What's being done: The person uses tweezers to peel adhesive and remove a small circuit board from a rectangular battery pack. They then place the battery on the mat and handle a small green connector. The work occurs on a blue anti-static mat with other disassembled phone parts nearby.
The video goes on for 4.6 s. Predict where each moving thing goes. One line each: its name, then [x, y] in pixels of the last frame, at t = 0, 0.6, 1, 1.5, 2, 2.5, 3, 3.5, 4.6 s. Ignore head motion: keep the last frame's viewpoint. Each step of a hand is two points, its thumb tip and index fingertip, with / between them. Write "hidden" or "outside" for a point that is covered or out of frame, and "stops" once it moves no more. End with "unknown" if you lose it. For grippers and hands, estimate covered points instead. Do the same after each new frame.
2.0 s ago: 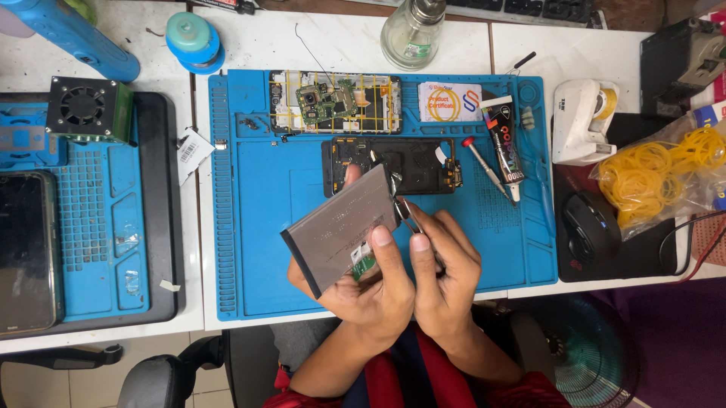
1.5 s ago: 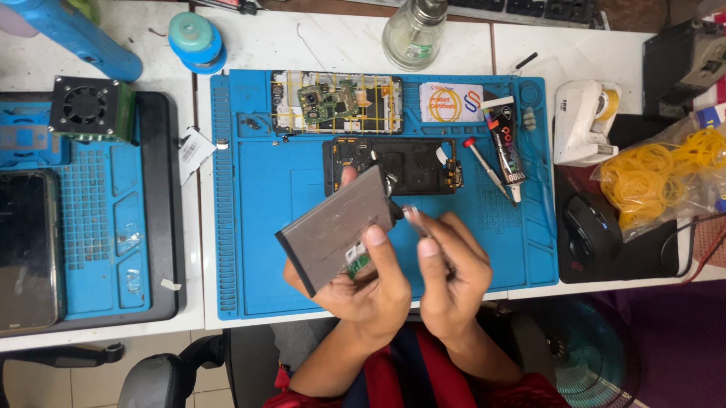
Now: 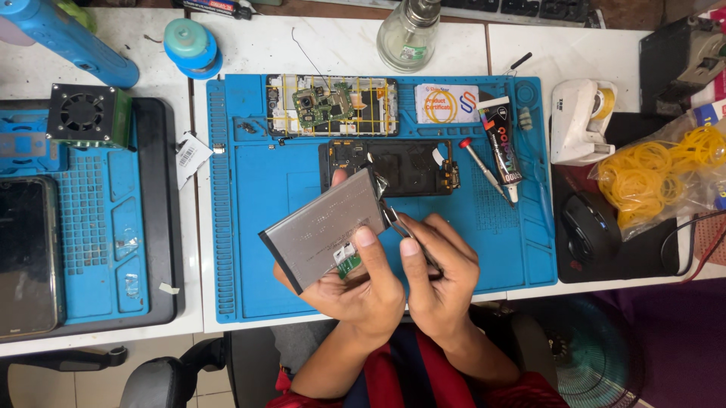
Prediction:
silver rectangular phone battery: [323, 230] [325, 231] [326, 232] [329, 235] [329, 235] [323, 239] [339, 242] [337, 237] [363, 246]
curved metal tweezers: [413, 240] [413, 239] [412, 238] [411, 236] [411, 234] [411, 235] [447, 220] [423, 191] [410, 230]
left hand: [364, 228]/[304, 221] [365, 228]/[310, 222] [365, 228]/[311, 225] [367, 229]/[316, 225] [369, 230]/[315, 227] [365, 236]/[298, 227] [374, 238]/[318, 233] [373, 239]/[311, 225] [386, 238]/[359, 209]
right hand: [404, 238]/[401, 212] [404, 238]/[399, 211] [403, 237]/[400, 210] [402, 235]/[400, 209] [402, 231]/[400, 206] [404, 233]/[398, 212] [392, 213]/[403, 201] [402, 213]/[395, 215] [412, 237]/[402, 201]

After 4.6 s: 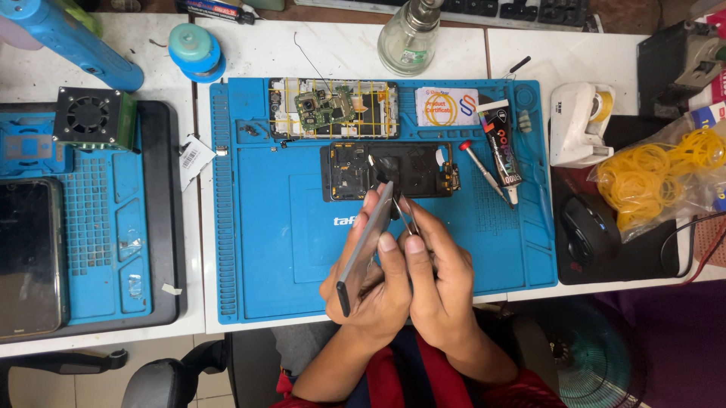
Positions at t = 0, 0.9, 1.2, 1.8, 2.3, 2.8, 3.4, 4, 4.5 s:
silver rectangular phone battery: [364, 246] [361, 250] [361, 250] [360, 251] [357, 246] [350, 249] [351, 235] [352, 244] [361, 210]
curved metal tweezers: [411, 230] [410, 235] [413, 234] [413, 236] [411, 236] [462, 241] [438, 207] [433, 206] [440, 192]
left hand: [387, 238]/[360, 209] [386, 245]/[360, 217] [387, 246]/[359, 217] [384, 244]/[358, 218] [386, 245]/[359, 219] [383, 249]/[350, 219] [400, 230]/[356, 203] [412, 233]/[372, 202] [376, 237]/[317, 208]
right hand: [413, 238]/[403, 202] [419, 243]/[407, 202] [421, 243]/[408, 204] [416, 252]/[405, 211] [412, 253]/[407, 213] [424, 242]/[428, 219] [412, 216]/[415, 211] [418, 223]/[414, 221] [423, 212]/[419, 212]

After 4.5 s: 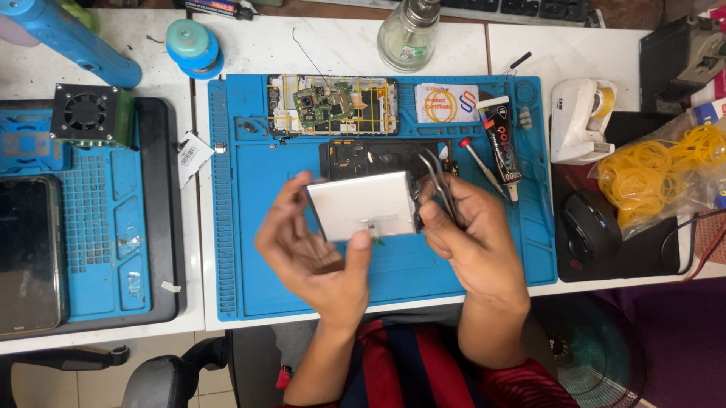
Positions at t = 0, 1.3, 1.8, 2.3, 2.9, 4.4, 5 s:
silver rectangular phone battery: [362, 206] [375, 211] [364, 221] [362, 222] [354, 220] [357, 230] [356, 231]
curved metal tweezers: [441, 188] [432, 202] [430, 211] [420, 208] [413, 211] [400, 213] [406, 207]
left hand: [377, 233]/[318, 204] [402, 223]/[386, 194] [400, 225]/[381, 218] [395, 226]/[373, 208] [384, 219]/[351, 180] [374, 218]/[358, 207] [383, 219]/[355, 205]
right hand: [424, 208]/[420, 208] [407, 214]/[410, 210] [409, 219]/[410, 215] [403, 214]/[407, 213] [397, 219]/[395, 205] [384, 222]/[391, 205] [396, 215]/[395, 208]

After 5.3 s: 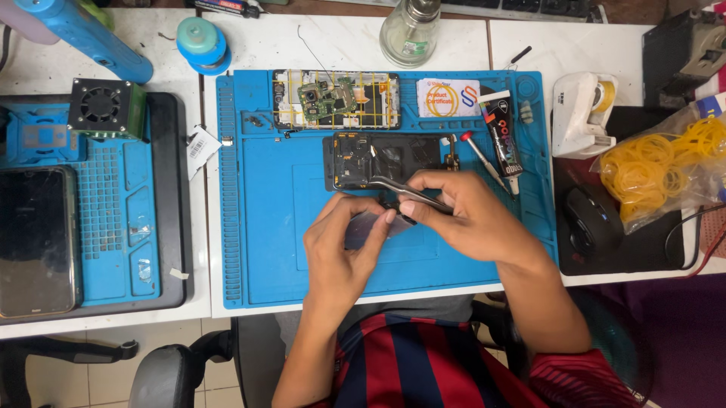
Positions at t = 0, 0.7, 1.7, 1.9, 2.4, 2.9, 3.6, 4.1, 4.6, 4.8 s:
silver rectangular phone battery: [371, 227] [375, 223] [379, 220] [381, 221] [380, 222] [383, 224] [386, 223] [392, 226] [391, 227] [388, 220]
left hand: [390, 214]/[377, 210] [385, 214]/[383, 202] [375, 218]/[386, 203] [379, 218]/[388, 204] [370, 218]/[388, 203] [376, 217]/[389, 204] [390, 213]/[391, 201] [389, 221]/[398, 204] [387, 216]/[395, 196] [380, 213]/[393, 188]
right hand: [404, 209]/[401, 208] [401, 215]/[404, 205] [401, 206]/[399, 206] [403, 206]/[400, 206] [399, 204]/[398, 209] [400, 203]/[402, 209] [410, 200]/[412, 193] [410, 206]/[407, 201] [409, 204]/[410, 200] [407, 197]/[407, 193]

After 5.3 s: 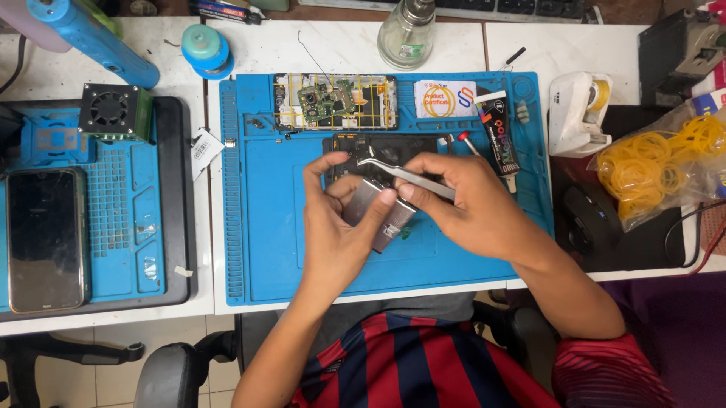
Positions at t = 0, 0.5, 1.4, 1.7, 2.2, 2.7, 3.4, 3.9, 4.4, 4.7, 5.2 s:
silver rectangular phone battery: [379, 215] [384, 221] [393, 181] [400, 175] [409, 192] [408, 201] [400, 210] stops
curved metal tweezers: [410, 177] [420, 182] [420, 169] [439, 164] [446, 186] [442, 192] [444, 193] [440, 188] [434, 189] stops
left hand: [388, 192]/[348, 156] [399, 202]/[361, 162] [392, 195]/[392, 183] [395, 200]/[395, 180] [392, 202]/[393, 191] [388, 204]/[390, 197] [394, 199]/[390, 192] [378, 202]/[399, 186] [386, 193]/[390, 191] stops
right hand: [399, 190]/[402, 190] [409, 195]/[412, 193] [410, 184]/[412, 183] [422, 181]/[434, 174] [403, 204]/[410, 175] [396, 201]/[399, 190] [403, 205]/[405, 193] [401, 206]/[402, 192] [401, 205]/[403, 198] stops

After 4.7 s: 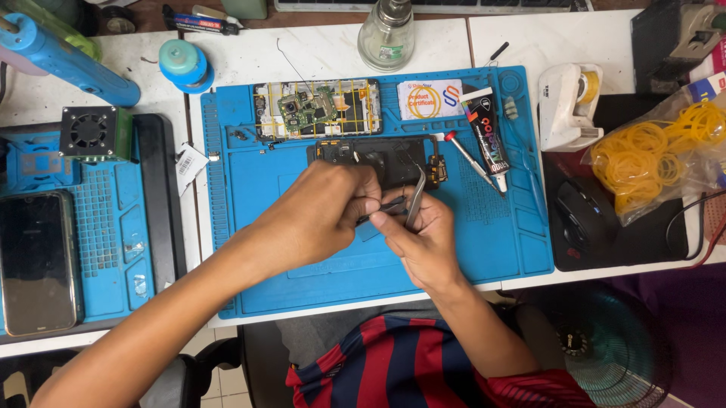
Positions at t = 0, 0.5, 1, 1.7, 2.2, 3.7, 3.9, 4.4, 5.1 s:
curved metal tweezers: [415, 199] [415, 200] [413, 200] [421, 205] [421, 210] [423, 212] [424, 215] [426, 207] [428, 207]
left hand: [363, 206]/[365, 203] [361, 206]/[363, 204] [377, 217]/[368, 208] [360, 213]/[365, 206] [375, 210]/[376, 204] [360, 217]/[364, 207] [360, 210]/[367, 205] [374, 216]/[365, 210] [373, 217]/[360, 213]
right hand: [379, 219]/[383, 208] [380, 218]/[382, 209] [387, 212]/[377, 206] [379, 202]/[374, 189] [386, 213]/[381, 193] [387, 222]/[384, 213] [386, 222]/[385, 213] [394, 217]/[390, 211] [397, 214]/[392, 206]

